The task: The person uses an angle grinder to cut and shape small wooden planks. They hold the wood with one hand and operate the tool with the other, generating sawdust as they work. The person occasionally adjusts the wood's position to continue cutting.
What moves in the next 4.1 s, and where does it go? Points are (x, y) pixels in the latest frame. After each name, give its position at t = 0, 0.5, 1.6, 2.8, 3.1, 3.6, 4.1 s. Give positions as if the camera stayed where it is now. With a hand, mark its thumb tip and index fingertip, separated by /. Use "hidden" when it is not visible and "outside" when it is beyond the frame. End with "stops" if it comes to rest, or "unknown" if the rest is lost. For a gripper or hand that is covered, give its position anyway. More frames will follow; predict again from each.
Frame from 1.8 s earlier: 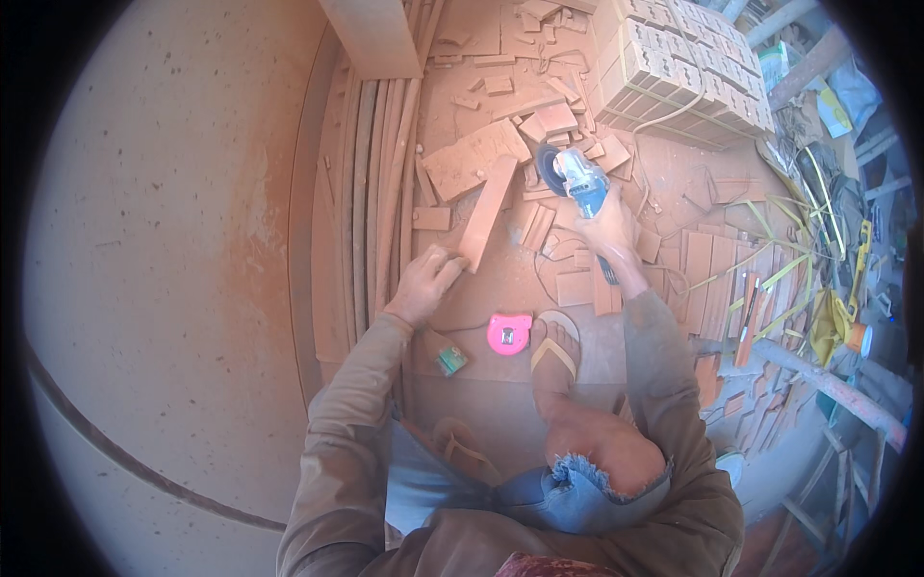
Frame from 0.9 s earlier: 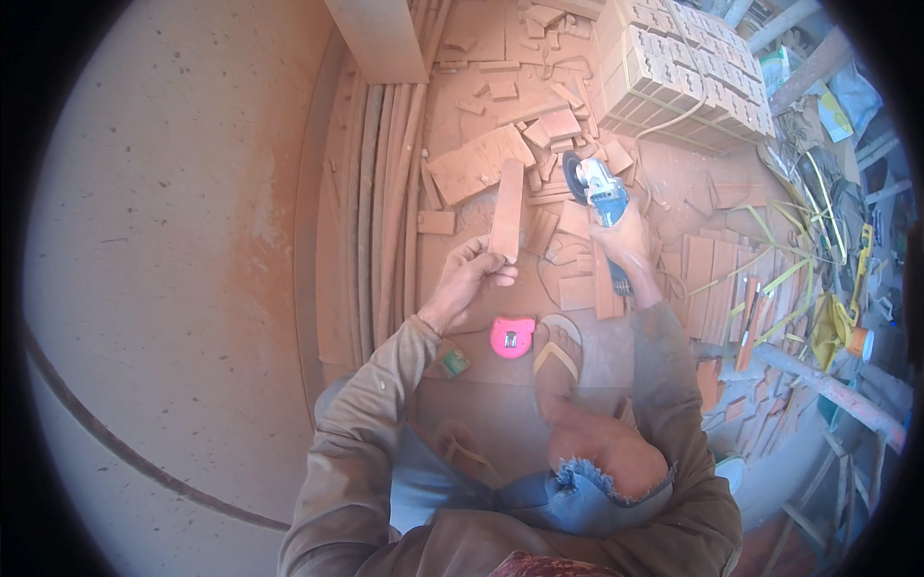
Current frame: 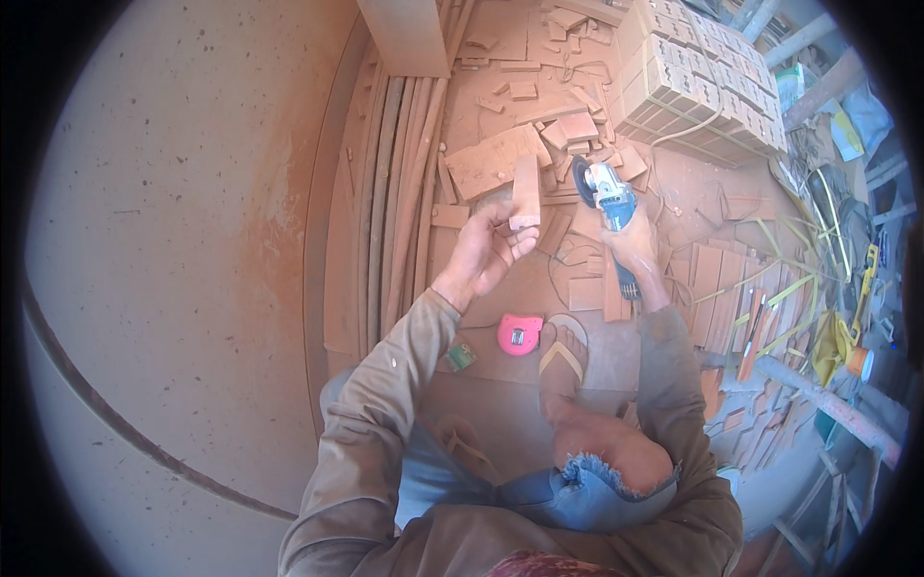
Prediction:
blue and silver angle grinder: (611, 196) (616, 198) (617, 197) (534, 173) (519, 178) (552, 178) (547, 178)
narrow reddish plank: (525, 192) (498, 197) (486, 191) (468, 171) (453, 176) (467, 172) (461, 175)
left hand: (508, 205)/(523, 208) (505, 228)/(508, 223) (438, 157)/(443, 163) (427, 181)/(423, 169) (426, 184)/(420, 172) (422, 186)/(416, 174) (417, 188)/(410, 181)
right hand: (603, 230)/(631, 207) (608, 227)/(636, 210) (607, 223)/(633, 208) (559, 211)/(574, 178) (547, 217)/(559, 179) (571, 213)/(588, 183) (570, 213)/(585, 182)

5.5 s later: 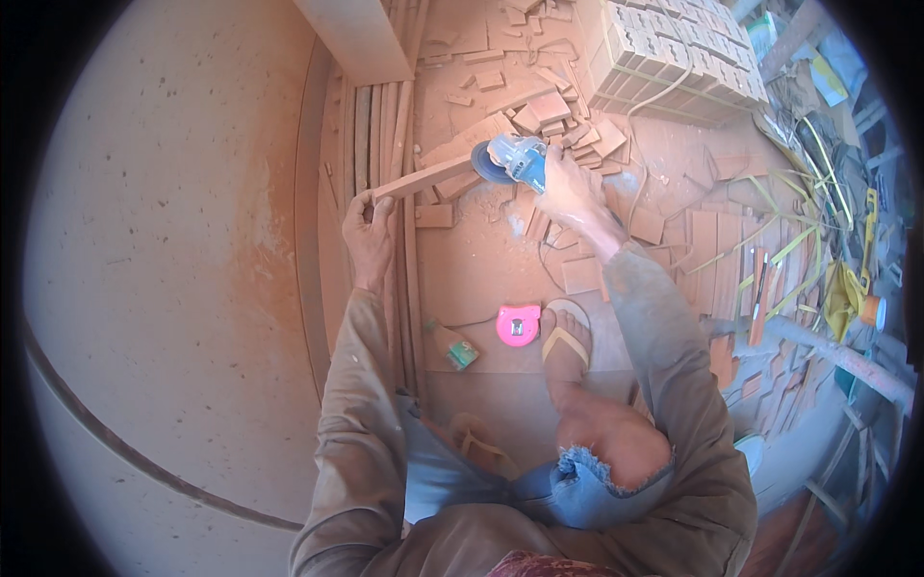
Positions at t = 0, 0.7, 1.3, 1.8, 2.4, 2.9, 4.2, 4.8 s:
blue and silver angle grinder: (520, 162) (541, 156) (531, 156) (532, 160) (487, 165) (506, 162) (519, 159) (536, 158)
right hand: (552, 191)/(562, 157) (569, 185)/(577, 152) (561, 186)/(571, 153) (558, 192)/(569, 158) (526, 201)/(534, 160) (539, 198)/(548, 160) (549, 195)/(561, 156) (558, 188)/(572, 153)

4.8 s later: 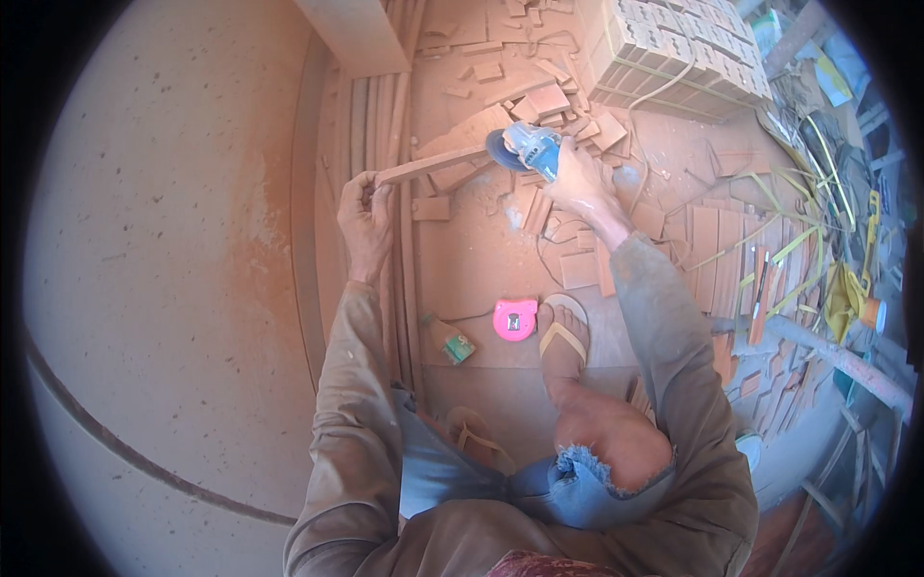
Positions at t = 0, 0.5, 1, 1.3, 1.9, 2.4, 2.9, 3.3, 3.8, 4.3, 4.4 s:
blue and silver angle grinder: (533, 150) (534, 151) (526, 149) (546, 147) (591, 158) (597, 164) (570, 174) (521, 186) (508, 193) stops
left hand: (382, 184)/(377, 175) (376, 193)/(371, 185) (372, 195)/(369, 188) (372, 186)/(369, 179) (395, 124)/(401, 119) (430, 155)/(425, 157) (451, 199)/(469, 204) (427, 197)/(447, 206) stops
right hand: (555, 181)/(569, 145) (557, 181)/(569, 148) (555, 180)/(565, 145) (568, 178)/(584, 149) (590, 188)/(610, 164) (595, 201)/(614, 175) (563, 210)/(569, 189) (524, 223)/(531, 193) (515, 233)/(522, 207) (506, 225)/(512, 197) (505, 224)/(512, 194)

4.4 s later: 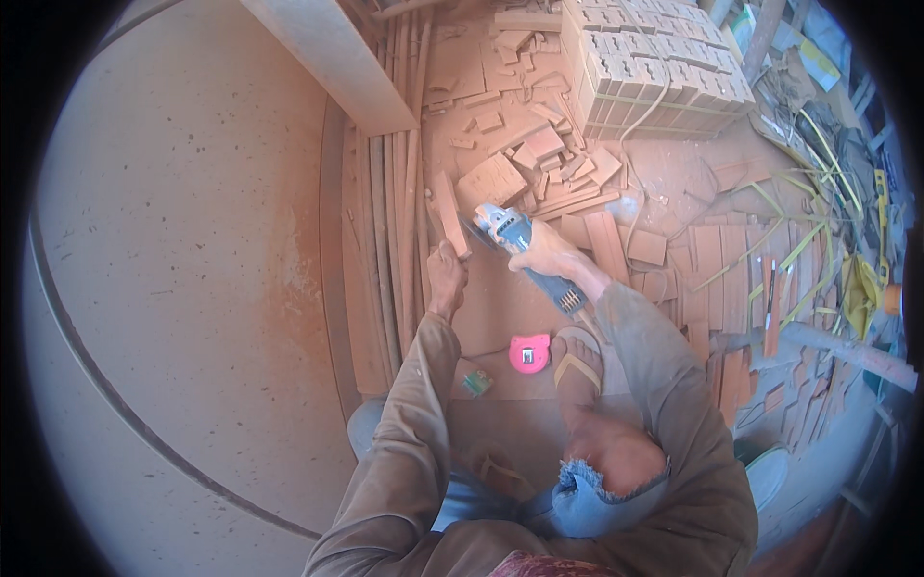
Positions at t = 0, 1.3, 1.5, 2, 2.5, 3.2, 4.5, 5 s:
blue and silver angle grinder: (511, 231) (499, 208) (498, 208) (486, 206) (468, 216) (484, 211) (499, 195) (498, 193)
narrow reddish plank: (450, 215) (441, 248) (435, 246) (422, 245) (415, 243) (425, 235) stops
left hand: (444, 242)/(458, 254) (424, 268)/(431, 283) (408, 267)/(425, 276) (410, 262)/(409, 254) stops
right hand: (513, 265)/(520, 236) (521, 241)/(533, 207) (526, 236)/(533, 203) (520, 233)/(524, 201) (509, 239)/(509, 208) (525, 234)/(527, 203) (533, 219)/(537, 189) (535, 214)/(538, 185)

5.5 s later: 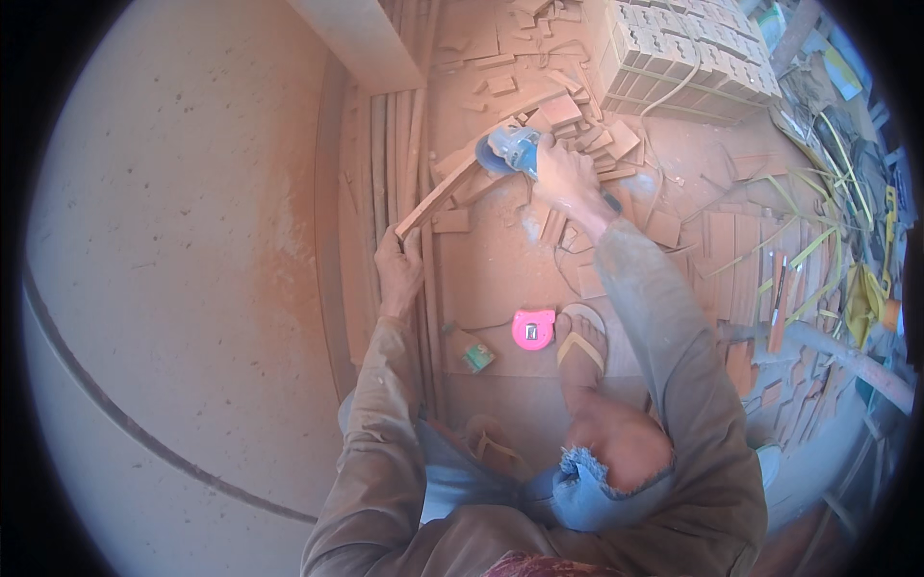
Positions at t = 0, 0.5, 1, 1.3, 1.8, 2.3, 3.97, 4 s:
blue and silver angle grinder: (515, 150) (514, 144) (521, 139) (523, 140) (512, 148) (463, 178) stops
narrow reddish plank: (437, 195) (437, 195) (442, 193) (441, 193) (438, 193) (414, 206) stops
right hand: (551, 176)/(556, 145) (549, 170)/(553, 140) (552, 167)/(556, 137) (554, 166)/(558, 135) (550, 175)/(551, 142) (510, 198)/(507, 164) stops

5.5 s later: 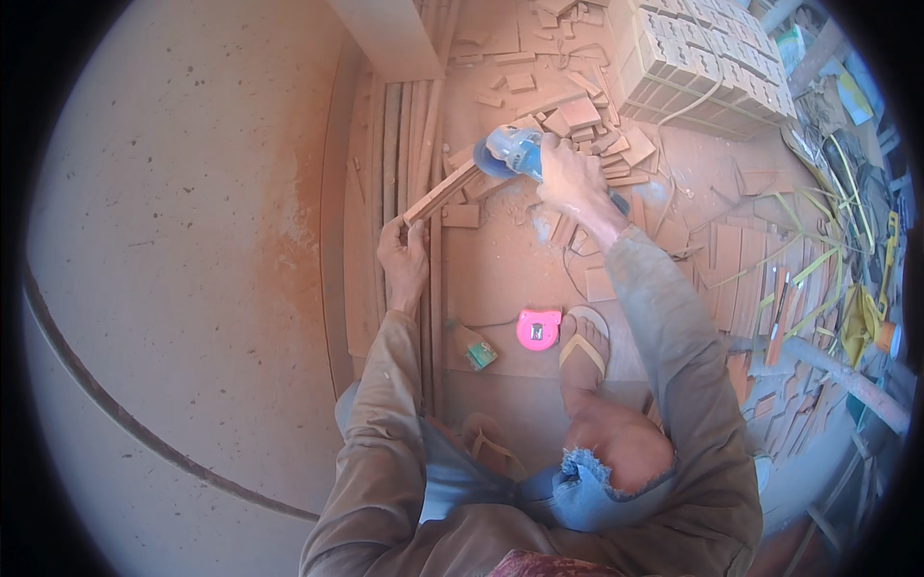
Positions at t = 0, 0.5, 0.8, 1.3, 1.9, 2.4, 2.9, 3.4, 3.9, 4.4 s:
blue and silver angle grinder: (517, 153) (521, 146) (524, 144) (532, 139) (536, 139) (483, 187) (493, 183) (537, 138) (569, 132) (580, 142)
narrow reddish plank: (443, 190) (449, 191) (450, 190) (453, 190) (454, 190) (427, 215) (435, 205) (456, 185) (502, 207) (510, 209)
left hand: (418, 222)/(415, 219) (420, 226)/(417, 222) (420, 230)/(415, 222) (422, 231)/(418, 227) (422, 231)/(417, 225) (432, 220)/(427, 218) (429, 221)/(425, 219) (426, 227)/(422, 225) (474, 271)/(482, 250) (496, 270)/(496, 260)
right hand: (555, 179)/(558, 145) (557, 172)/(561, 142) (563, 168)/(565, 138) (566, 165)/(571, 134) (566, 169)/(572, 135) (528, 218)/(527, 169) (535, 212)/(533, 166) (570, 165)/(573, 135) (581, 166)/(603, 133) (584, 180)/(610, 148)

